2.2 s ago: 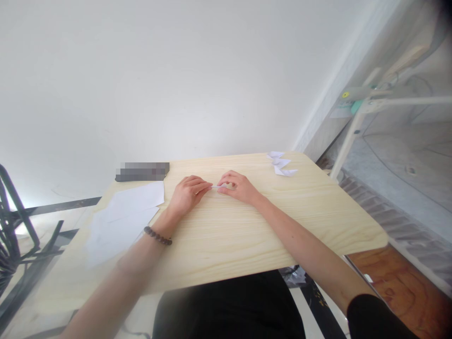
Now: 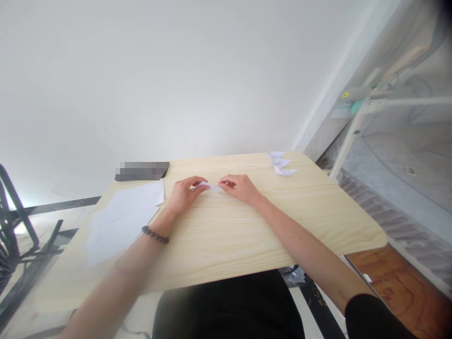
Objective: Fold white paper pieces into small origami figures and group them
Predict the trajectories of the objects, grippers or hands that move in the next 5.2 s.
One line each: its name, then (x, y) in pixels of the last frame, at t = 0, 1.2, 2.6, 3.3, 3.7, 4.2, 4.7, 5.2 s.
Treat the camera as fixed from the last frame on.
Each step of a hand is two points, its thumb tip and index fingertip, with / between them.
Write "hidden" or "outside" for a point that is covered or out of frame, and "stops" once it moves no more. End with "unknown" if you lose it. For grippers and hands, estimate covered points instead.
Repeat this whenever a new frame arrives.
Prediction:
right hand: (223, 186)/(220, 186) (223, 185)/(219, 184) (222, 185)/(219, 187) (222, 182)/(218, 179) (221, 183)/(215, 177) (220, 185)/(216, 182) stops

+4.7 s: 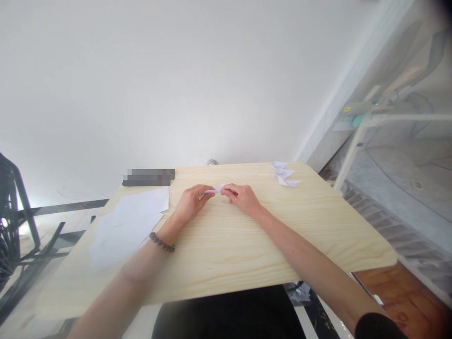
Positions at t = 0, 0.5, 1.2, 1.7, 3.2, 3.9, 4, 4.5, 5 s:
small folded white paper piece: (215, 191) (216, 188) (218, 192) (218, 193) (216, 188) (214, 191) (212, 190) (210, 204) (206, 205)
right hand: (225, 192)/(221, 193) (226, 191)/(223, 192) (223, 195)/(222, 195) (222, 196)/(222, 194) (226, 192)/(226, 181) (225, 193)/(223, 192) (225, 194)/(224, 191) (225, 193)/(221, 193) (225, 198)/(220, 196)

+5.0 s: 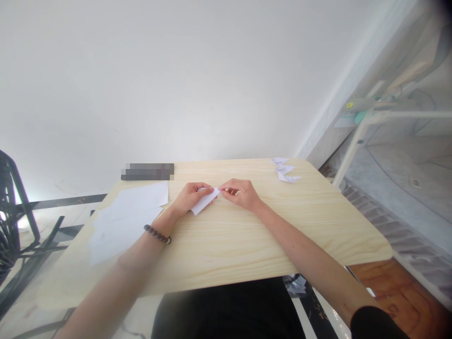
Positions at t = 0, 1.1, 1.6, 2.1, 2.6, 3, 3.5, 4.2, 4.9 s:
small folded white paper piece: (206, 200) (205, 204) (207, 205) (206, 205) (207, 205) (206, 206) (206, 205) (214, 185) (222, 186)
left hand: (215, 189)/(216, 192) (218, 194)/(216, 197) (218, 195)/(217, 198) (219, 196)/(217, 199) (220, 197)/(217, 199) (220, 197)/(217, 199) (219, 196)/(217, 199) (214, 189)/(213, 180) (213, 186)/(215, 186)
right hand: (225, 192)/(219, 191) (222, 197)/(222, 200) (225, 199)/(222, 202) (225, 200)/(223, 204) (225, 201)/(222, 203) (224, 200)/(223, 204) (225, 200)/(222, 203) (229, 187)/(228, 192) (226, 189)/(225, 184)

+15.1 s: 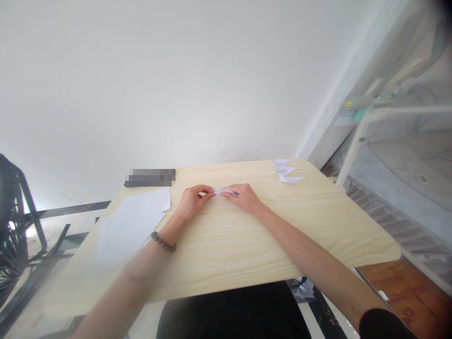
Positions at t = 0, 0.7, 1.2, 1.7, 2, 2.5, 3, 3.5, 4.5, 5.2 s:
right hand: (224, 194)/(221, 195) (224, 194)/(221, 196) (224, 193)/(223, 192) (225, 192)/(223, 192) (224, 194)/(222, 193) (223, 195)/(221, 194) (224, 194)/(221, 194) (224, 195)/(221, 193) (229, 187)/(225, 189) (230, 185)/(227, 190)

